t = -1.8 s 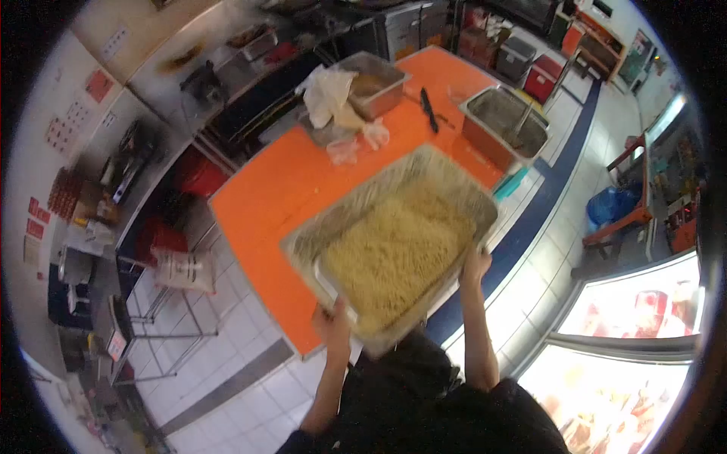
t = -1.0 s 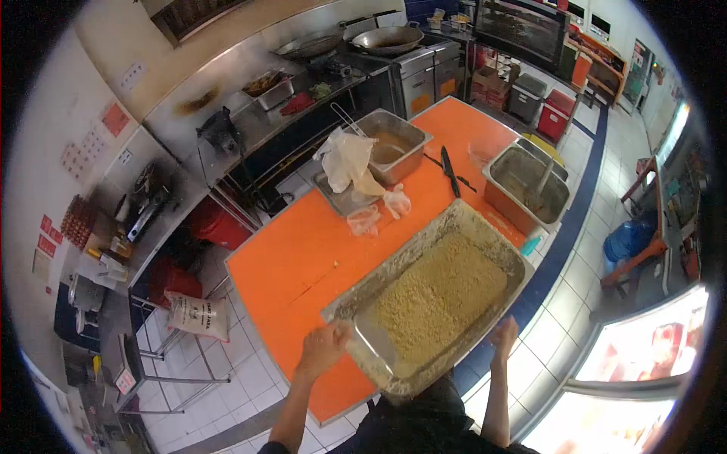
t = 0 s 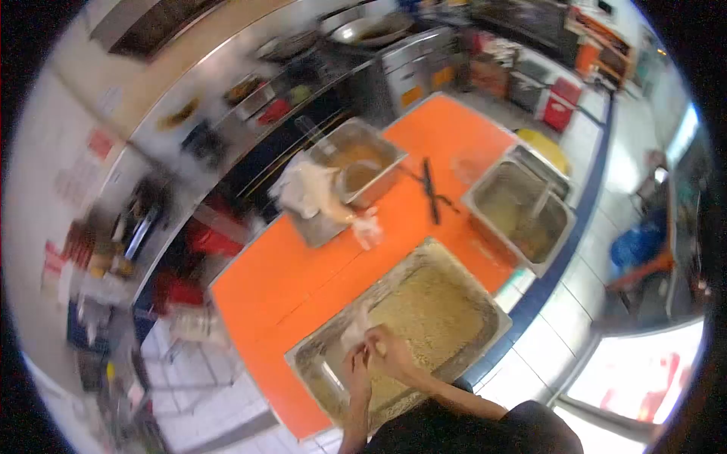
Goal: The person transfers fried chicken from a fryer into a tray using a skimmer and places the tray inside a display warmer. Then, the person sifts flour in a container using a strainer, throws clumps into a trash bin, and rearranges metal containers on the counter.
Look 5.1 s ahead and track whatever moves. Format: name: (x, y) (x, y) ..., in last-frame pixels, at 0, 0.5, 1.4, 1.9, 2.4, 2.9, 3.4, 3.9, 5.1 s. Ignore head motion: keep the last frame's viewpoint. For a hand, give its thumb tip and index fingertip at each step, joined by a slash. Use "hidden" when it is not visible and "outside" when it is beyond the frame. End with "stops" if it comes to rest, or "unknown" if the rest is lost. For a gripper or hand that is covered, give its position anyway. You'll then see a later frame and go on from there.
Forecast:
left hand: (361, 349)/(366, 341) (364, 383)/(365, 377) (403, 358)/(408, 347) (420, 334)/(434, 320) (428, 320)/(437, 298) (581, 234)/(572, 232) (571, 230)/(563, 233) (601, 150)/(597, 152) (498, 65)/(499, 67)
right hand: (371, 340)/(373, 330) (386, 379)/(381, 379) (415, 380)/(420, 374) (445, 377)/(445, 373) (463, 385)/(464, 378) (602, 296)/(602, 294) (614, 291)/(610, 293) (636, 227)/(634, 231) (526, 52)/(526, 53)

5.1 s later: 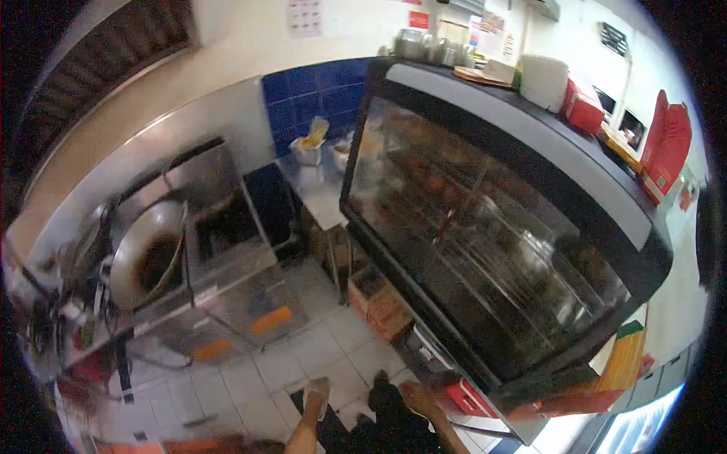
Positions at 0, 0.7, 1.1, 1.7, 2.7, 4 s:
metal tray of fried chicken: hidden (438, 171) (438, 171) (439, 175) (421, 184) (398, 196)
sliding glass warmer door: (403, 182) (408, 182) (510, 279) (517, 297) (492, 184) (492, 184)
left hand: (323, 383)/(324, 389) (341, 152)/(342, 166) (370, 118)/(380, 126) (377, 117)/(379, 126) (359, 134)/(362, 132) (341, 128)/(344, 136)
right hand: (401, 393)/(403, 388) (458, 251)/(466, 257) (525, 340)/(538, 356) (554, 349)/(554, 367) (409, 149)/(408, 152) (363, 181)/(359, 189)

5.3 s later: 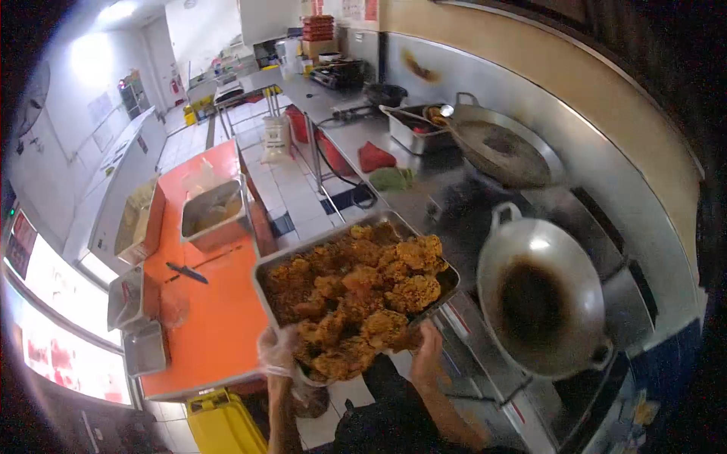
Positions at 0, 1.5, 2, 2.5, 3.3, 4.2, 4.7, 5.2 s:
metal tray of fried chicken: (354, 295) (391, 169) (395, 177) (394, 171) (393, 182) (393, 177) (394, 177) (394, 169)
long-handled mesh skimmer: (437, 117) (437, 117) (437, 117) (439, 114) (389, 104) (396, 148) (404, 145) (381, 129)
batch of fried chicken pieces: (437, 115) (437, 115) (437, 115) (440, 112) (393, 101) (399, 161) stops
left hand: (285, 322)/(284, 321) (355, 176)/(355, 186) (352, 135)/(354, 144) (392, 96)/(396, 103) (300, 107)/(302, 112) (308, 181)/(306, 176) (309, 179)/(306, 175) (279, 167)/(282, 171)
right hand: (425, 333)/(419, 321) (418, 176)/(414, 184) (404, 203)/(401, 206) (400, 195)/(401, 202) (403, 207)/(402, 210) (395, 195)/(394, 197) (393, 203)/(390, 201) (392, 195)/(391, 194)

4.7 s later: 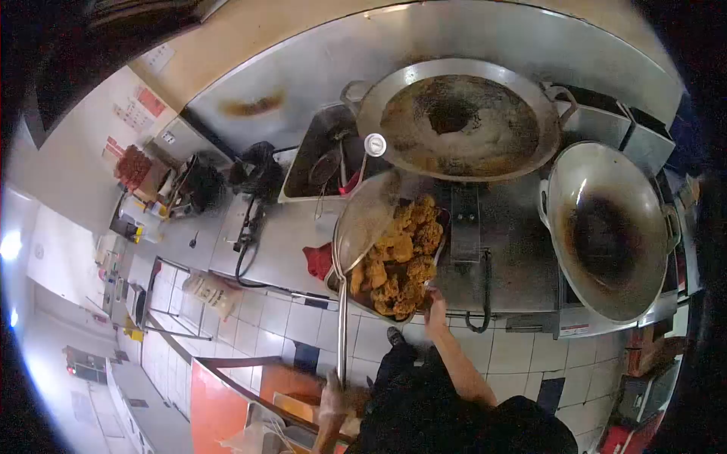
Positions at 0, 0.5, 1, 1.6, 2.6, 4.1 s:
long-handled mesh skimmer: (366, 221) (326, 238) (342, 219) (300, 136) (321, 125) (421, 88)
left hand: (349, 389)/(336, 383) (309, 411)/(313, 405) (311, 385)/(314, 384) (278, 261)/(290, 257) (297, 241)/(307, 241) (306, 134)/(312, 132)
right hand: (433, 293)/(426, 294) (431, 295)/(426, 293) (436, 296)/(430, 293) (434, 300)/(434, 301) (442, 309)/(436, 305) (448, 382)/(443, 382)

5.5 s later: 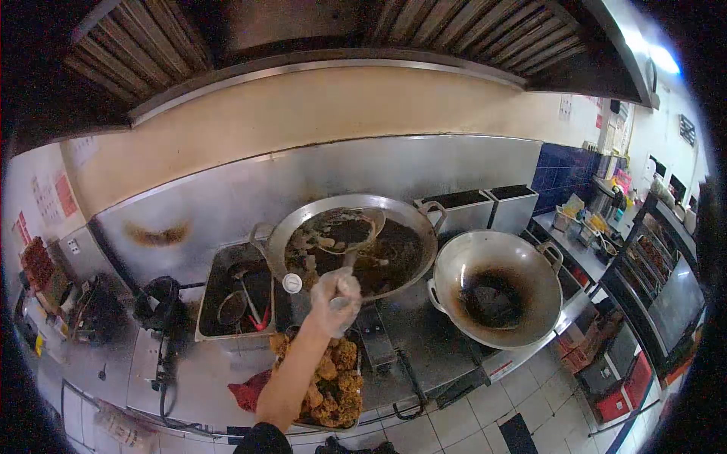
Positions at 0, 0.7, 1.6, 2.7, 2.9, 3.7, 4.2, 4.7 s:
metal tray of fried chicken: (324, 380) (324, 380) (324, 380) (324, 380) (324, 380) (319, 376) (315, 382) (341, 402)
long-handled mesh skimmer: (344, 230) (307, 216) (220, 268) (218, 189) (232, 238) (239, 266) stops
batch of fried chicken pieces: (324, 365) (324, 365) (324, 365) (324, 365) (324, 365) (324, 365) (307, 370) (334, 389)
left hand: (328, 276)/(338, 277) (266, 312)/(266, 318) (197, 367)/(190, 348) (206, 324)/(195, 305) (219, 337)/(220, 335) (243, 390)/(251, 389) (269, 391)/(275, 392) (281, 414)/(280, 407)
right hand: (440, 432)/(436, 436) (424, 429)/(421, 433) (402, 443)/(401, 448) outside outside (371, 397)/(372, 403) (378, 408)/(379, 409) (411, 453)/(391, 445)

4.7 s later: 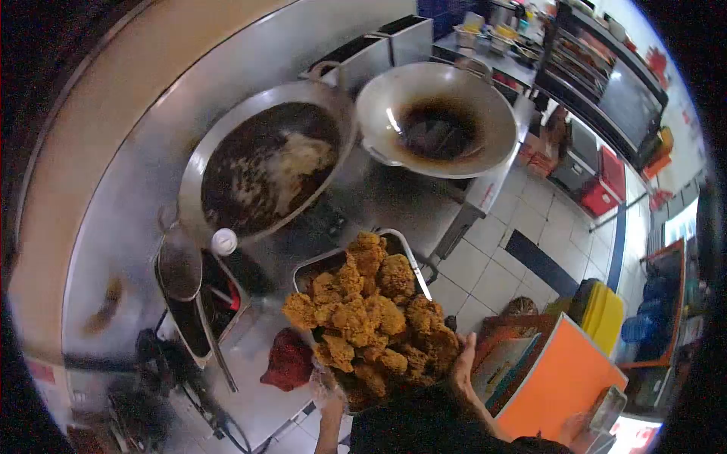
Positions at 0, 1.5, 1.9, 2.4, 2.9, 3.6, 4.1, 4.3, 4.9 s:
metal tray of fried chicken: (366, 320) (585, 109) (563, 80) (561, 64) (571, 60) (572, 60) (570, 65) (567, 60) (560, 51)
batch of fried chicken pieces: (350, 312) (577, 97) (554, 67) (553, 54) hidden hidden hidden hidden hidden
left hand: (325, 375)/(319, 368) (554, 114)/(552, 106) (525, 75)/(522, 73) (526, 44)/(524, 40) (564, 43)/(563, 41) (551, 43)/(548, 43) (552, 56)/(549, 55) (563, 59)/(561, 58) (589, 79)/(588, 78)
right hand: (475, 331)/(447, 333) (627, 145)/(612, 138) (608, 97)/(597, 96) (599, 74)/(590, 75) (580, 73)/(576, 76) (583, 66)/(579, 69) (590, 67)/(586, 71) (595, 66)/(590, 67) (637, 123)/(636, 125)

